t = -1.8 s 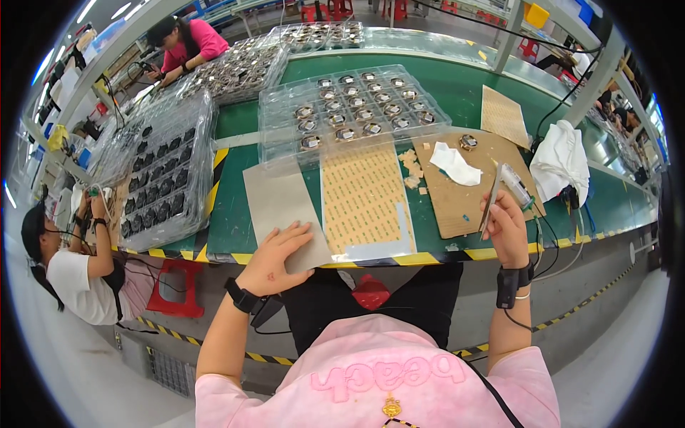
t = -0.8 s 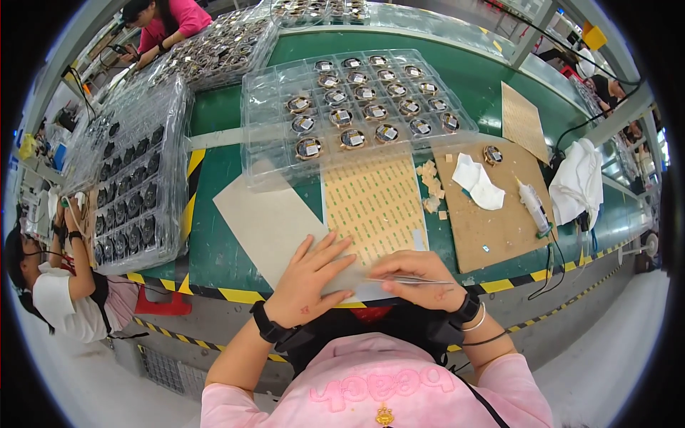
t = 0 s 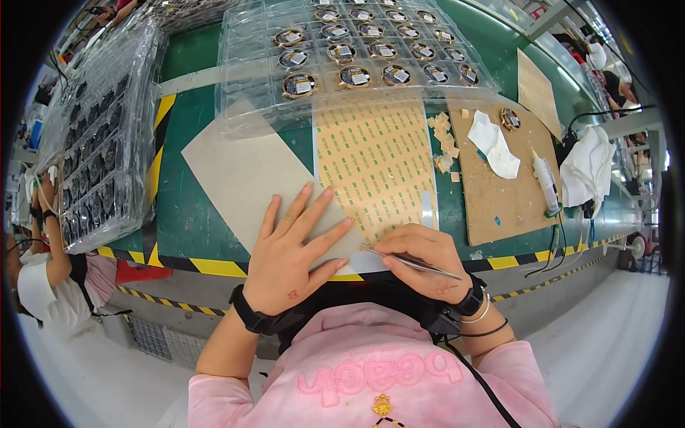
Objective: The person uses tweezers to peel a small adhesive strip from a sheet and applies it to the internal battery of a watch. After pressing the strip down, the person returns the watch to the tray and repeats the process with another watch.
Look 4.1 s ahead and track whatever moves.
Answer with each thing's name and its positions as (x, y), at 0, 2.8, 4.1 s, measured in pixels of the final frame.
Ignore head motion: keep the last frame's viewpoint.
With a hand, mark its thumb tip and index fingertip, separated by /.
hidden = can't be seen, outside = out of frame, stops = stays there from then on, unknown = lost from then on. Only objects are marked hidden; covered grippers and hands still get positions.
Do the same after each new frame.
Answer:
metal tweezers: (415, 263) (415, 252) (443, 287)
small grey adhesive strip: hidden (360, 244) (359, 287)
left hand: (338, 264)/(350, 224) (337, 265)/(354, 232) (348, 290)/(350, 286)
right hand: (391, 258)/(386, 248) (388, 249)/(383, 241) (425, 295)/(405, 282)

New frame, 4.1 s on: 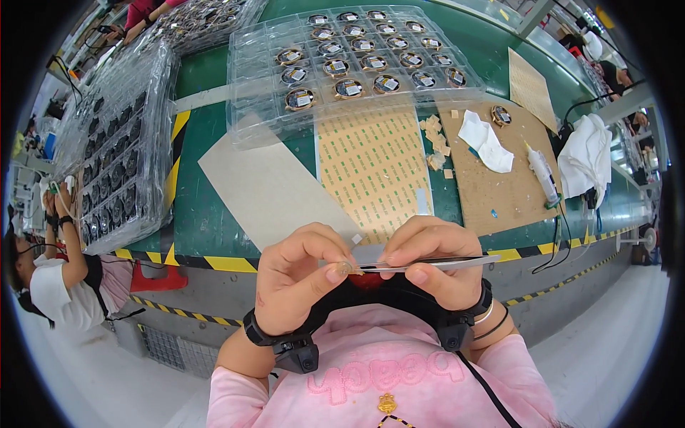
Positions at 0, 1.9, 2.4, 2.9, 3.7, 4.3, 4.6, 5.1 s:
metal tweezers: (428, 263) (429, 258) (436, 258) (446, 188) (431, 146) (444, 131) (438, 133) (427, 144)
open gold-rimmed watch: (300, 100) (300, 100) (300, 100) (300, 100) (306, 101) (353, 141) (353, 155) (359, 164)
small grey adhesive strip: (352, 267) (344, 264) (349, 266) (367, 187) (364, 143) (397, 124) (398, 130) (382, 151)
left hand: (342, 270)/(343, 267) (337, 266)/(330, 263) (342, 271)/(340, 266) (307, 193)/(310, 180) (304, 107)/(290, 101) (354, 138)/(360, 121) (355, 148)/(362, 141) (365, 168)/(371, 153)
right hand: (410, 270)/(393, 261) (427, 256)/(418, 244) (411, 271)/(412, 254) (424, 186)/(418, 184) (408, 137)/(401, 140) (443, 122)/(433, 128) (440, 125)/(431, 128) (428, 136)/(421, 142)

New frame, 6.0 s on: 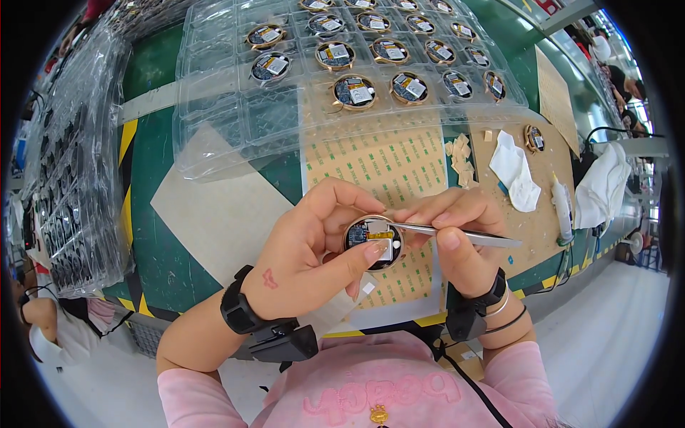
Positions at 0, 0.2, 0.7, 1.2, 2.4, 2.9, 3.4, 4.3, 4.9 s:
metal tweezers: (455, 233) (451, 236) (446, 244) (447, 247) (445, 251) (447, 253) (441, 258) (430, 267) (429, 269)
left hand: (374, 247)/(376, 208) (365, 246)/(373, 209) (361, 248)/(376, 213) (360, 252)/(376, 215) (354, 248)/(374, 217) (356, 253)/(377, 217) (360, 240)/(372, 213) (354, 233)/(367, 214) (355, 230)/(363, 212)
right hand: (443, 236)/(439, 222) (438, 240)/(437, 226) (434, 253)/(437, 234) (431, 261)/(435, 240) (429, 264)/(437, 243) (430, 267)/(437, 246) unknown

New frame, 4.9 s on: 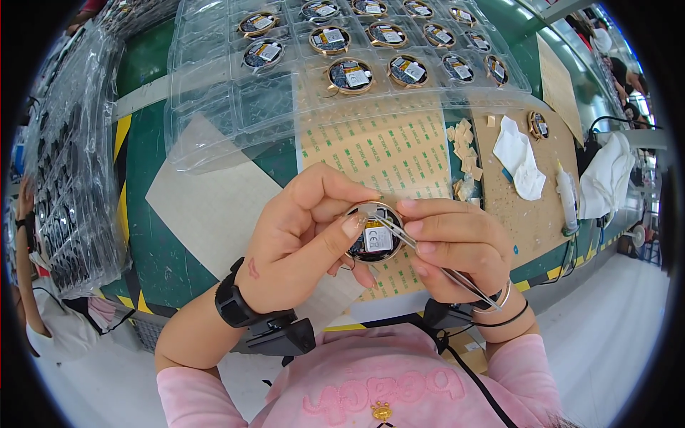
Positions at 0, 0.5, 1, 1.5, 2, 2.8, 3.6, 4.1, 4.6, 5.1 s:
metal tweezers: (433, 260) (434, 260) (435, 260) (435, 259) (433, 257) (435, 247) (447, 249) (463, 241) (470, 207) (465, 205)
open gold-rimmed watch: (372, 231) (371, 227) (371, 228) (372, 227) (371, 224) (373, 224) (372, 220) (367, 211) (276, 117) (274, 94)
small grey adhesive strip: (366, 211) (365, 210) (365, 209) (367, 208) (365, 205) (367, 206) (367, 202) (364, 194) hidden hidden
left hand: (354, 219)/(363, 199) (347, 218)/(362, 193) (350, 220)/(366, 195) (354, 218)/(367, 194) (356, 209)/(366, 191) (361, 209)/(371, 189) (362, 206)/(371, 183) (353, 204)/(364, 176) (298, 141)/(277, 82) (264, 79)/(260, 61)

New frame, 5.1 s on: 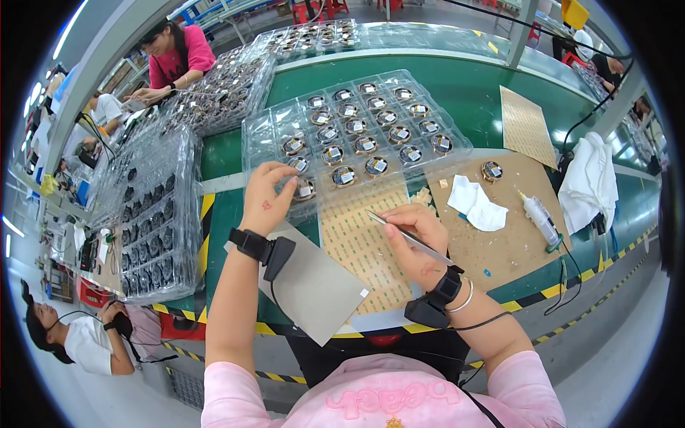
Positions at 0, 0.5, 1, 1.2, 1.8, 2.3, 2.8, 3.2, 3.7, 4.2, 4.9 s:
metal tweezers: (411, 238) (411, 238) (417, 229) (419, 228) (426, 214) (412, 207) (422, 215) (420, 218) (421, 217) (419, 219) (414, 225)
open silver-rimmed watch: (299, 165) (302, 163) (314, 188) (326, 211) (331, 217) (332, 219) (340, 225) (342, 222) (342, 221) (344, 222) (338, 211)
left hand: (297, 181)/(294, 171) (307, 168)/(292, 162) (321, 185)/(318, 175) (333, 208)/(333, 191) (338, 215)/(342, 199) (339, 215)/(344, 200) (347, 222)/(354, 207) (349, 220)/(355, 205) (349, 221)/(355, 204) (350, 223)/(356, 206) (343, 211)/(344, 193)
right hand: (389, 229)/(391, 221) (387, 231)/(390, 222) (395, 220)/(398, 213) (398, 217)/(398, 211) (425, 198)/(406, 197) (425, 196)/(407, 195) (427, 200)/(407, 198) (422, 204)/(402, 202) (413, 208)/(399, 202) (409, 212)/(396, 207) (402, 220)/(391, 211)

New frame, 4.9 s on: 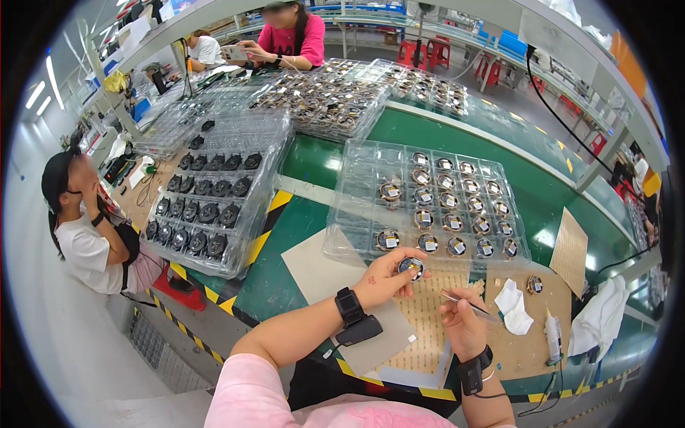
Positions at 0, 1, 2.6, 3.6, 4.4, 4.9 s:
metal tweezers: (470, 306) (473, 302) (474, 304) (456, 334) (449, 331) (446, 328)
open silver-rimmed watch: (411, 269) (409, 266) (403, 262) (411, 278) (415, 307) (415, 308)
left hand: (416, 271)/(423, 255) (416, 268)/(423, 254) (411, 266)/(416, 252) (417, 279)/(426, 268) (418, 311)/(430, 305) (417, 313)/(431, 307)
right hand: (463, 299)/(455, 287) (470, 296)/(463, 288) (465, 298)/(459, 291) (434, 334)/(431, 332) (425, 336)/(424, 336) (422, 333)/(422, 336)

